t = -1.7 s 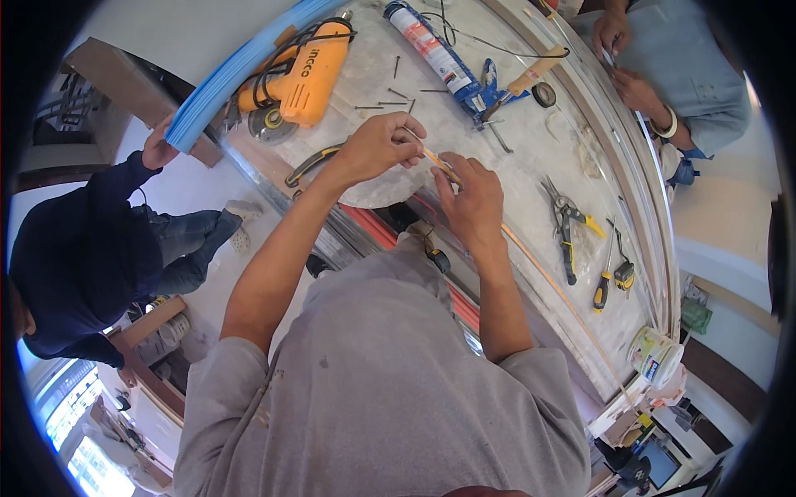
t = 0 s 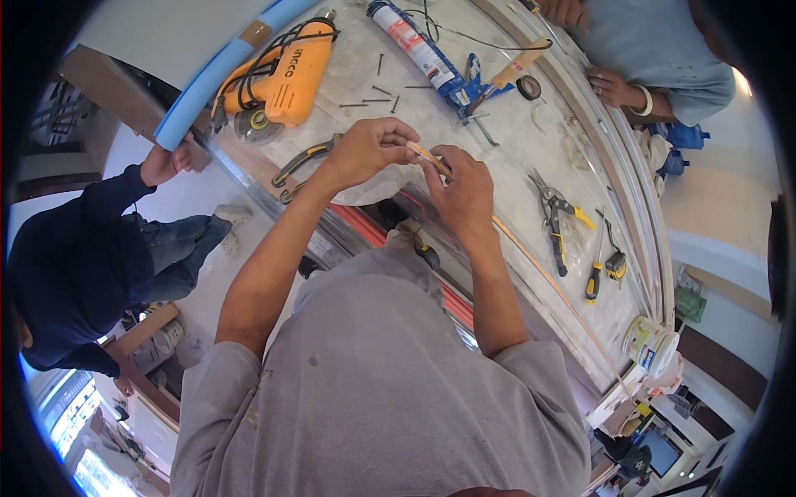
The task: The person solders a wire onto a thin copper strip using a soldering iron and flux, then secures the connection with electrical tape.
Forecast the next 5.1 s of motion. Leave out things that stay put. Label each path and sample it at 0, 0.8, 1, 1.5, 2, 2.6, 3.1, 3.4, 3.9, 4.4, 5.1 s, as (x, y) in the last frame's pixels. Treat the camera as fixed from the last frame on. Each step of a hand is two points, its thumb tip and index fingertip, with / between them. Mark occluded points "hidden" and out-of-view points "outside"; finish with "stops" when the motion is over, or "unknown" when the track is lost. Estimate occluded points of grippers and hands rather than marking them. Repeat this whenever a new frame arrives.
long thin copper strip: (522, 250) (522, 250) (522, 250) (517, 242) (514, 245) (519, 249) (514, 244) (508, 237) (512, 236) stops
black and yellow pliers: (317, 152) (317, 152) (317, 152) (317, 152) (317, 152) (339, 148) (339, 148) (340, 149) (341, 147) (386, 158) (386, 158)
left hand: (412, 149)/(415, 138) (410, 147)/(418, 138) (411, 147)/(419, 138) (376, 104)/(374, 94) (326, 161)/(316, 136) (322, 185)/(306, 154) (327, 177)/(311, 145) (327, 178)/(312, 145) (325, 178)/(307, 142) (366, 183)/(362, 145) (371, 182)/(365, 145)
right hand: (427, 163)/(436, 150) (425, 163)/(434, 153) (427, 163)/(435, 153) (431, 164)/(437, 154) (440, 172)/(447, 155) (446, 171)/(450, 162) (440, 174)/(443, 161) (423, 163)/(429, 152) (428, 161)/(433, 150) stops

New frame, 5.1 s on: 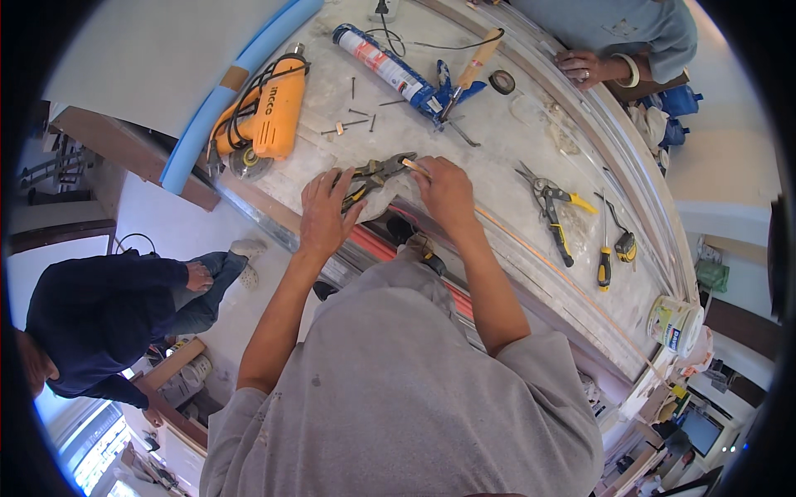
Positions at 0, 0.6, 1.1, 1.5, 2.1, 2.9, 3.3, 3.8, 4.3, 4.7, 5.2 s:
long thin copper strip: (512, 235) (530, 252) (541, 261) (578, 289) (567, 282) (535, 254) (518, 241) stops
black and yellow pliers: (372, 175) (365, 172) (352, 169) (370, 162) (369, 162) (379, 170) (371, 175) stops
left hand: (362, 200)/(351, 167) (345, 201)/(331, 165) (320, 163)/(310, 139) (382, 176)/(387, 153) (377, 176)/(378, 153) (380, 181)/(380, 155) (330, 203)/(329, 182) (305, 238)/(297, 224) (290, 246)/(281, 235) (320, 210)/(316, 198) (367, 190)/(367, 179)
right hand: (415, 173)/(421, 165) (418, 188)/(432, 161) (577, 243)/(585, 240) (557, 253)/(562, 253) (537, 244)/(540, 245) (495, 218)/(501, 210) (473, 172)/(474, 163) (407, 161)/(406, 156) (399, 153)/(397, 146) (534, 175)/(535, 170) (559, 221)/(563, 216)

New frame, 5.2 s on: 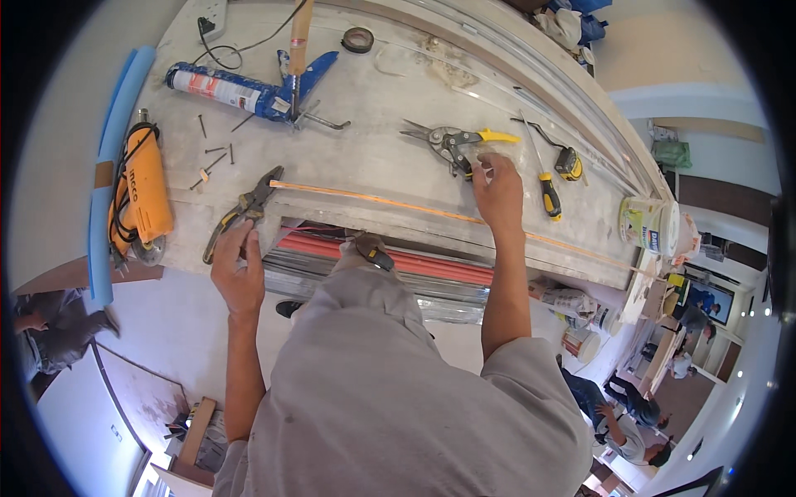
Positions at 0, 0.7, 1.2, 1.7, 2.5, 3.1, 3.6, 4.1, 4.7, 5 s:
wooden-handled soldering iron: (297, 60) (297, 60) (297, 60) (253, 51) (259, 98) stops
left hand: (250, 229)/(246, 219) (228, 293)/(224, 286) (246, 291)/(241, 286) (255, 234)/(219, 208) (257, 233)/(226, 209) (256, 234)/(227, 209) unknown
right hand: (479, 165)/(482, 157) (384, 106)/(382, 106) (309, 40)/(325, 34) (251, 12)/(258, 28) (255, 65)/(253, 72) (253, 67)/(251, 74) (245, 72)/(249, 74) (252, 69)/(252, 70) stops

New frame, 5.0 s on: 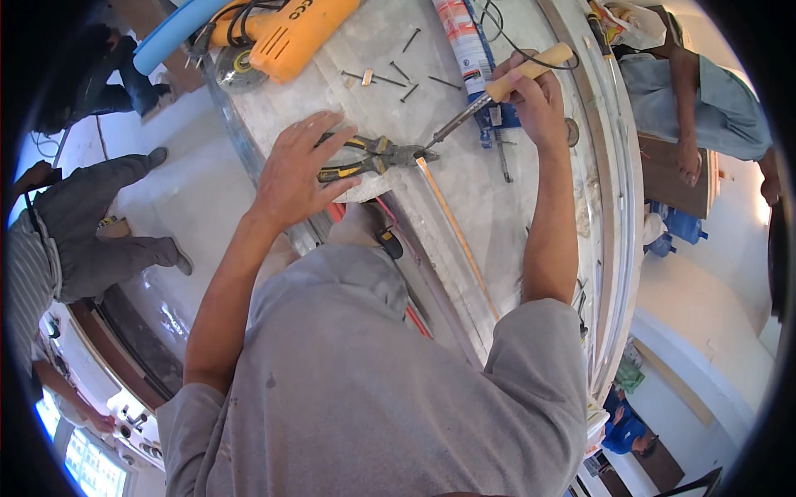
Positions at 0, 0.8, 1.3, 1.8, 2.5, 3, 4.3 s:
wooden-handled soldering iron: (493, 93) (493, 95) (495, 94) (488, 95) (481, 81) (479, 51) (545, 80)
right hand: (511, 70)/(505, 61) (515, 69)/(508, 61) (519, 68)/(513, 55) (501, 68)/(505, 57) (489, 56)/(495, 55) (500, 33)/(497, 41) (570, 112)/(557, 86)

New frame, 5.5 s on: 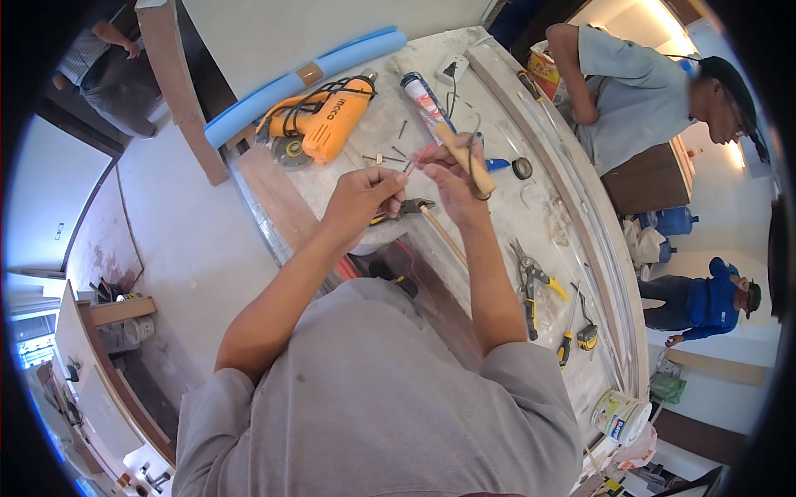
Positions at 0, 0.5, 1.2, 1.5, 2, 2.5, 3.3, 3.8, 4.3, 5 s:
wooden-handled soldering iron: (444, 133) (447, 114) (437, 113) (439, 114) (459, 120) (479, 135) (477, 152) (478, 160) (500, 198) (518, 209)
short red wire: (408, 170) (406, 166) (406, 165) (410, 158) (390, 171) (393, 178) (397, 188) (408, 193) (370, 144) (406, 131)
left hand: (401, 172)/(403, 183) (395, 173)/(395, 186) (399, 171)/(400, 180) (407, 158)/(412, 169) (377, 182)/(376, 187) (332, 180)/(333, 185) (376, 180)/(388, 175) (386, 191)/(400, 184) (365, 163)/(376, 155) (392, 149)/(405, 139)
right hand: (425, 165)/(452, 141) (435, 140)/(460, 120) (419, 145)/(447, 123) (420, 139)/(449, 122) (437, 138)/(460, 128) (518, 138)/(496, 118) (500, 127)/(481, 141) (499, 132)/(481, 145) (527, 178)/(507, 185) (540, 195)/(525, 203)

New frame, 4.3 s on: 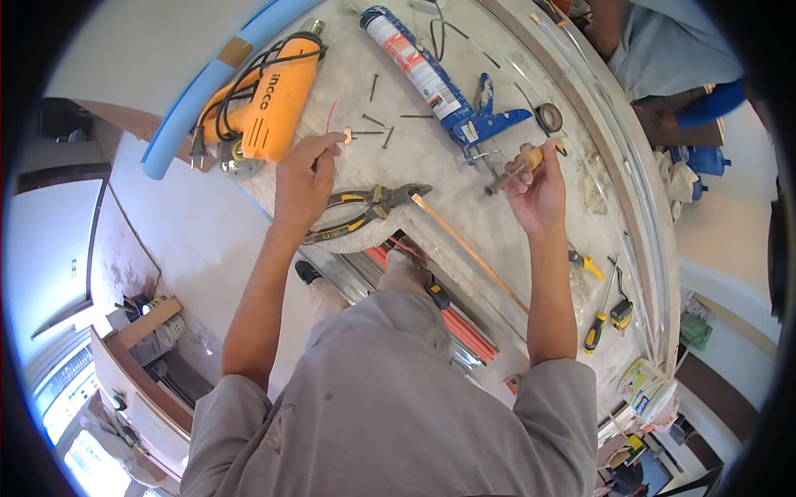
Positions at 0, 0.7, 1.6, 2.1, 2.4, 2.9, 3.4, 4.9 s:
wooden-handled soldering iron: (520, 166) (553, 176) (522, 145) (501, 154) (536, 123) (547, 104) (525, 93) (526, 102)
short red wire: (330, 121) (377, 90) (603, 310) (377, 188) (361, 195) hidden hidden (340, 157)
left hand: (327, 148)/(340, 133) (361, 119)/(377, 102) (572, 307)/(597, 312) (387, 230)/(397, 219) (359, 220)/(371, 208) (312, 242)/(323, 228) (310, 240)/(318, 226) (349, 179)/(342, 154)
right hand: (555, 136)/(528, 149) (573, 156)/(554, 168) (503, 118)/(473, 117) (500, 157)/(483, 138) (549, 106)/(524, 101) (540, 86)/(539, 90) (510, 76)/(504, 89) (591, 232)/(590, 223)

